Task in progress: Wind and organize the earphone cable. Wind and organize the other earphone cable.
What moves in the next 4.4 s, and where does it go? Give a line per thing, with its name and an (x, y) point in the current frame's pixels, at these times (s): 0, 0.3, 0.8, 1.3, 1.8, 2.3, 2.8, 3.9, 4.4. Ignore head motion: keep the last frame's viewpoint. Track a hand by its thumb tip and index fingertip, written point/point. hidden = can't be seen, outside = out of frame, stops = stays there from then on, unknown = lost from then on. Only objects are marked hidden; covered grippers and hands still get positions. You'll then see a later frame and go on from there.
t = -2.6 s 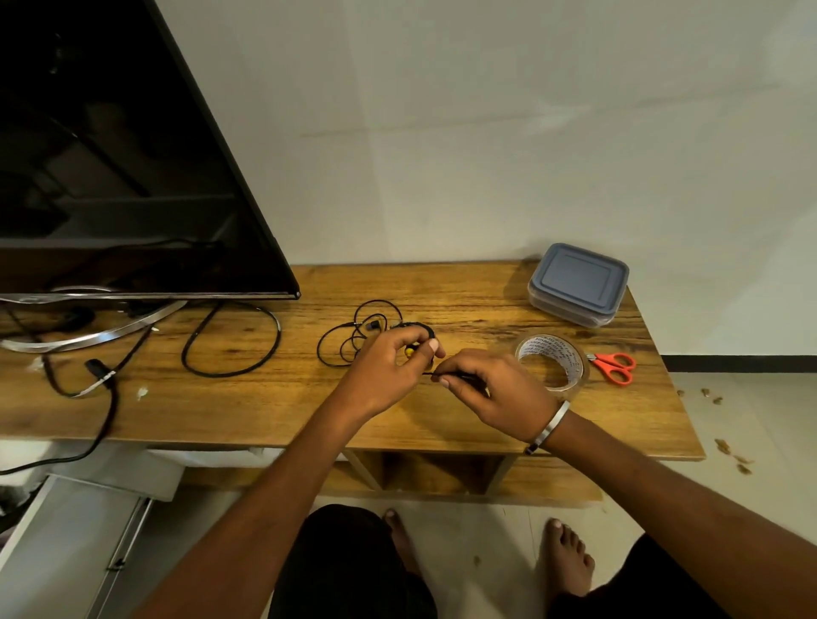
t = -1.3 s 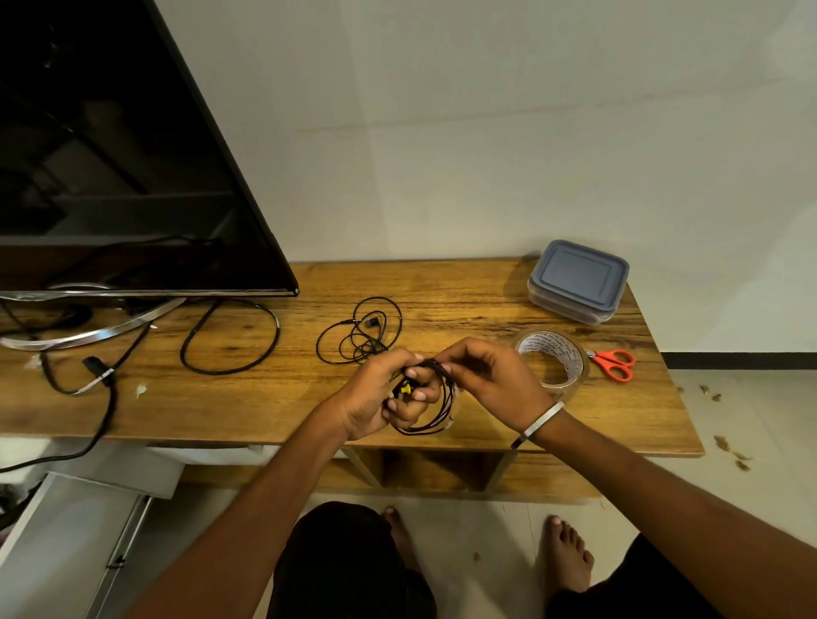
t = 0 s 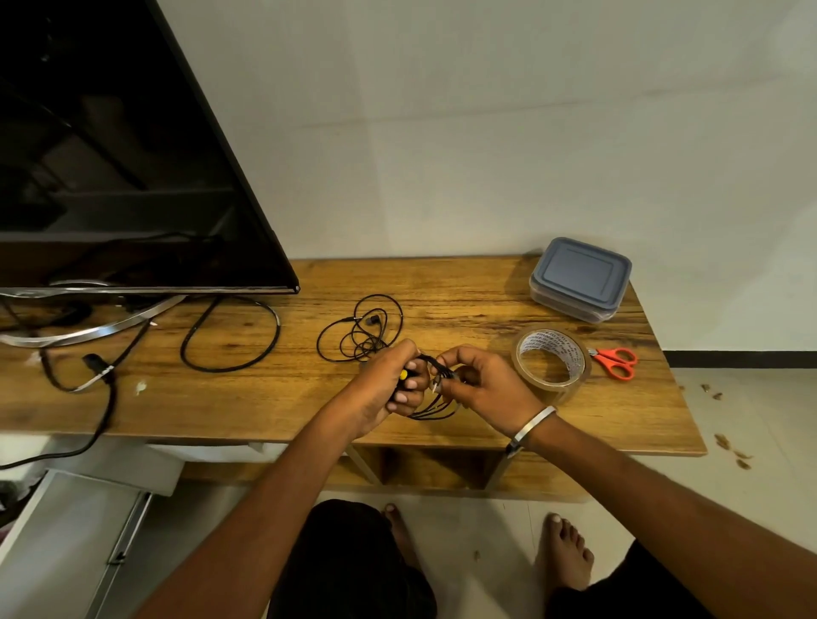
black earphones with yellow earbuds: (428, 387) (429, 382) (433, 380) (443, 374) (454, 326) (470, 299) (473, 297) (467, 302) (467, 302)
left hand: (417, 355)/(409, 369) (413, 346)/(411, 362) (418, 347)/(422, 364) (433, 339)/(447, 356) (443, 307)/(437, 317) (456, 284)/(455, 281) (466, 294)/(467, 274) (339, 345)/(341, 332) (368, 368)/(358, 359)
right hand: (431, 385)/(432, 372) (439, 360)/(432, 372) (443, 368)/(442, 371) (460, 348)/(454, 356) (466, 302)/(464, 310) (482, 285)/(482, 280) (480, 297)/(481, 277) (407, 363)/(403, 341) (386, 380)/(396, 365)

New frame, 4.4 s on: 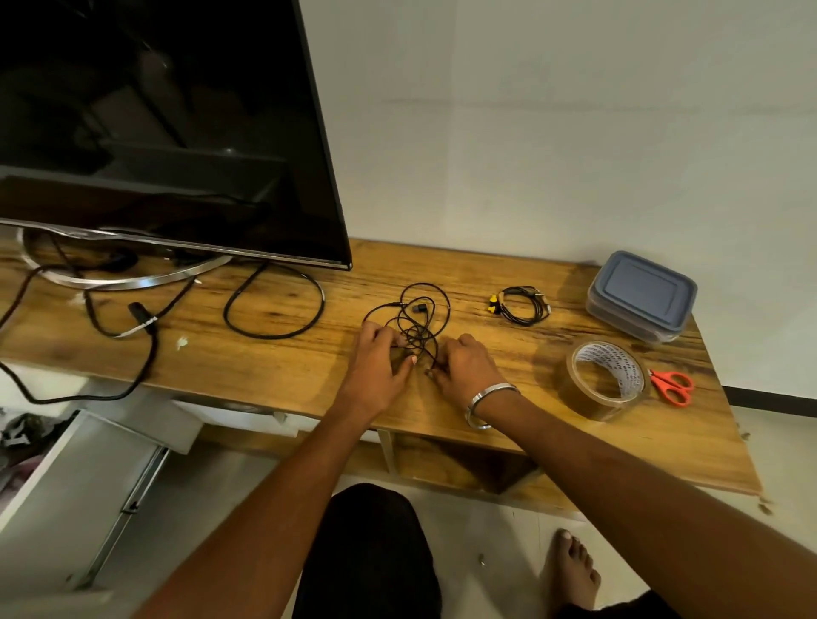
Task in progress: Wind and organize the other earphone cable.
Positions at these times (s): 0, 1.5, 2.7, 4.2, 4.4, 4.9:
black earphones with dark earbuds: (414, 327) (432, 320) (468, 342) (460, 355) (462, 348) (471, 350)
left hand: (413, 356)/(403, 345) (419, 294)/(419, 294) (478, 330)/(483, 341) (500, 309)/(497, 319) (486, 309)/(488, 322) (498, 313)/(489, 323)
right hand: (431, 371)/(441, 357) (448, 310)/(463, 284) (503, 319)/(507, 322) (512, 306)/(509, 311) (554, 302)/(546, 303) (545, 335)/(550, 295)

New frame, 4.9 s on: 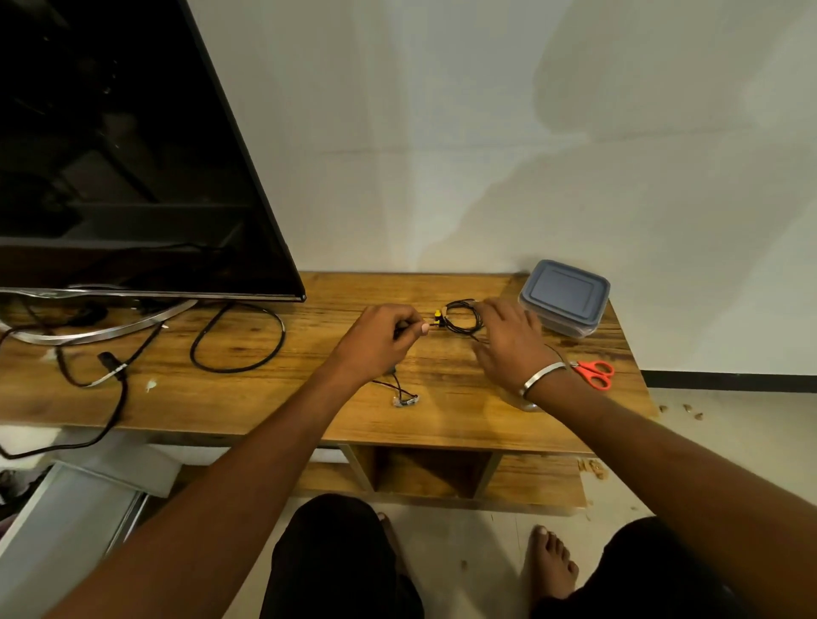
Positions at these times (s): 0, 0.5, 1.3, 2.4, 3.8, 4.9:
black earphones with dark earbuds: (408, 360) (418, 342) (429, 364) (429, 368) (415, 350) (468, 349)
left hand: (426, 324)/(422, 334) (431, 324)/(430, 335) (434, 332)/(443, 333) (426, 336)/(432, 341) (357, 338)/(359, 340) (433, 330)/(433, 335)
right hand: (473, 340)/(474, 304) (480, 306)/(474, 305) (444, 334)/(438, 322) (443, 344)/(438, 319) (497, 327)/(486, 326) (469, 346)/(464, 315)

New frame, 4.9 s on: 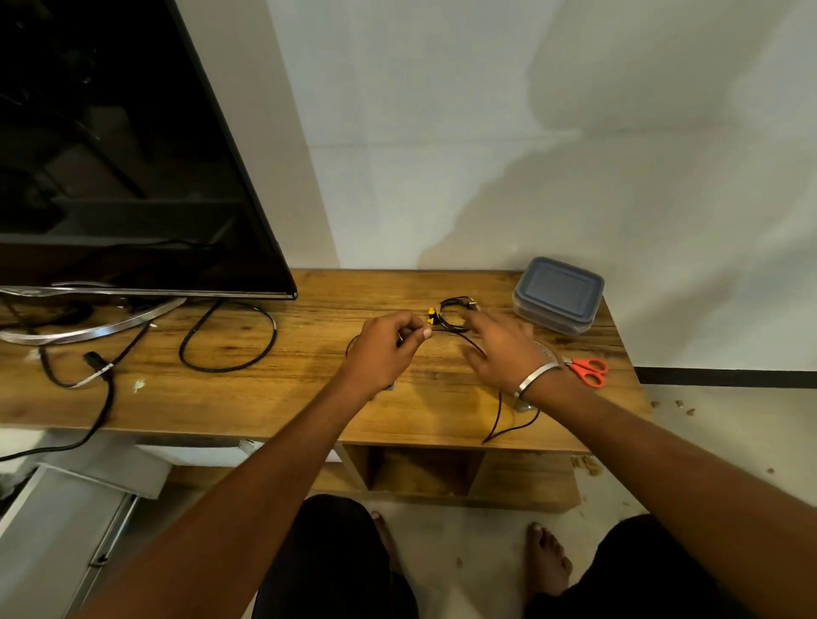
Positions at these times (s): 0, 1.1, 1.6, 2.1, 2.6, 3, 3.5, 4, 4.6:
black earphones with dark earbuds: (462, 347) (461, 371) (427, 361) (423, 368) (427, 359) (426, 354) (423, 354) (428, 367) (436, 367)
left hand: (427, 329)/(427, 334) (431, 331)/(430, 344) (419, 342)/(434, 340) (417, 360)/(428, 329) (409, 354)/(417, 336) (407, 344)/(418, 339) (408, 343)/(419, 334) (415, 350)/(424, 342) (423, 365)/(413, 352)
right hand: (463, 344)/(458, 313) (439, 329)/(433, 332) (466, 317)/(460, 318) (438, 351)/(426, 344) (453, 337)/(450, 337) (453, 343)/(449, 337) (441, 353)/(428, 352) (435, 355)/(429, 347) (443, 349)/(445, 330)

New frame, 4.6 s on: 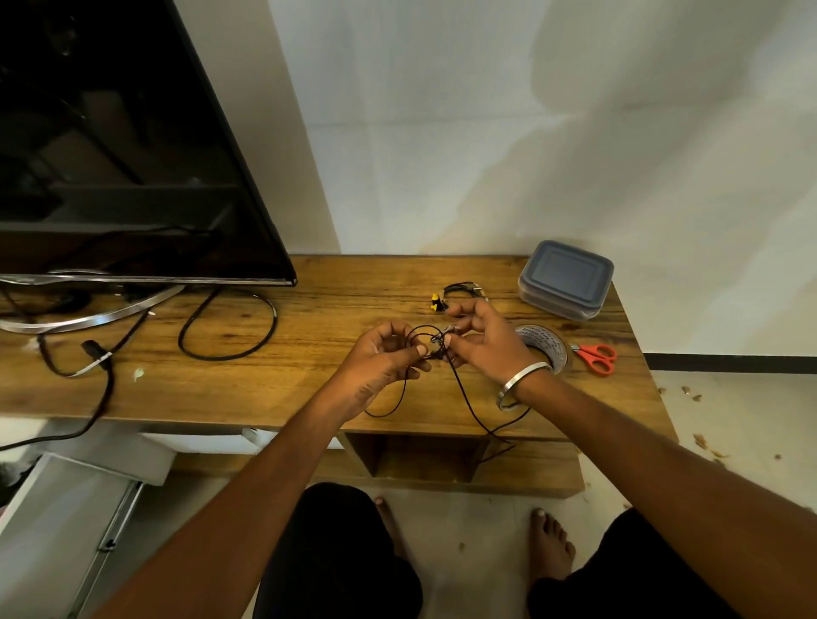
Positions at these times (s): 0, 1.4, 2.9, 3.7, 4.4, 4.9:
black earphones with dark earbuds: (439, 355) (445, 356) (442, 358) (452, 340) (456, 338) (435, 339)
left hand: (426, 352)/(416, 339) (435, 348)/(433, 320) (408, 315)/(407, 300) (374, 300)/(379, 303) (367, 302)/(375, 319) (352, 314)/(363, 329)
right hand: (447, 336)/(449, 316) (453, 333)/(444, 311) (465, 303)/(461, 299) (503, 289)/(498, 283) (531, 260)/(520, 289) (513, 272)/(518, 295)

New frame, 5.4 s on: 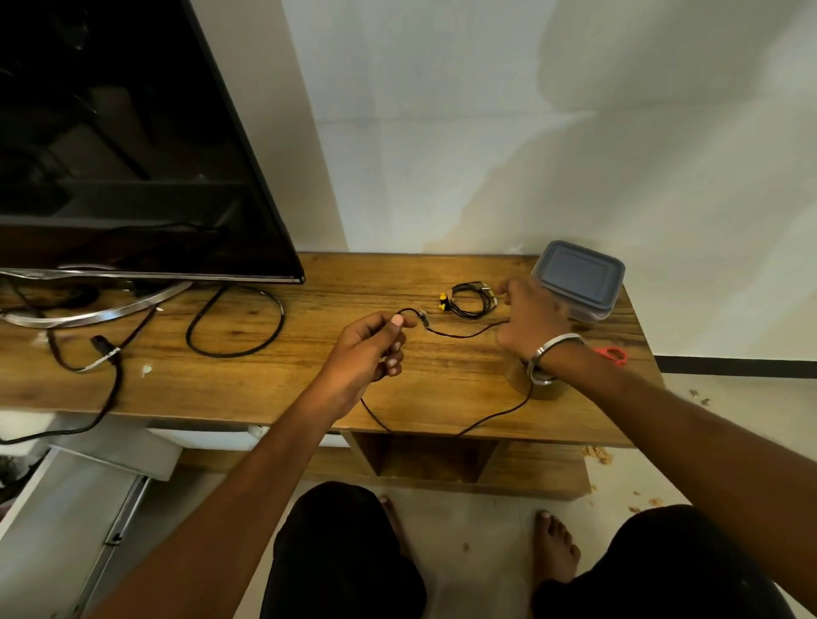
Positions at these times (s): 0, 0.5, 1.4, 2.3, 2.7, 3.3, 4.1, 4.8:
black earphones with dark earbuds: (440, 345) (486, 381) (474, 362) (485, 339) (504, 332) (486, 349) (462, 377) (459, 371)
left hand: (400, 320)/(417, 326) (464, 346)/(476, 341) (430, 314)/(443, 322) (475, 252)/(478, 251) (506, 217)/(506, 215) (455, 271)/(457, 281) (461, 306)/(462, 317) (455, 317)/(458, 334)
right hand: (502, 334)/(494, 292) (444, 305)/(445, 317) (493, 297)/(478, 280) (506, 246)/(493, 259) (546, 220)/(524, 234) (518, 265)/(505, 277) (474, 310)/(454, 298) (457, 328)/(447, 318)

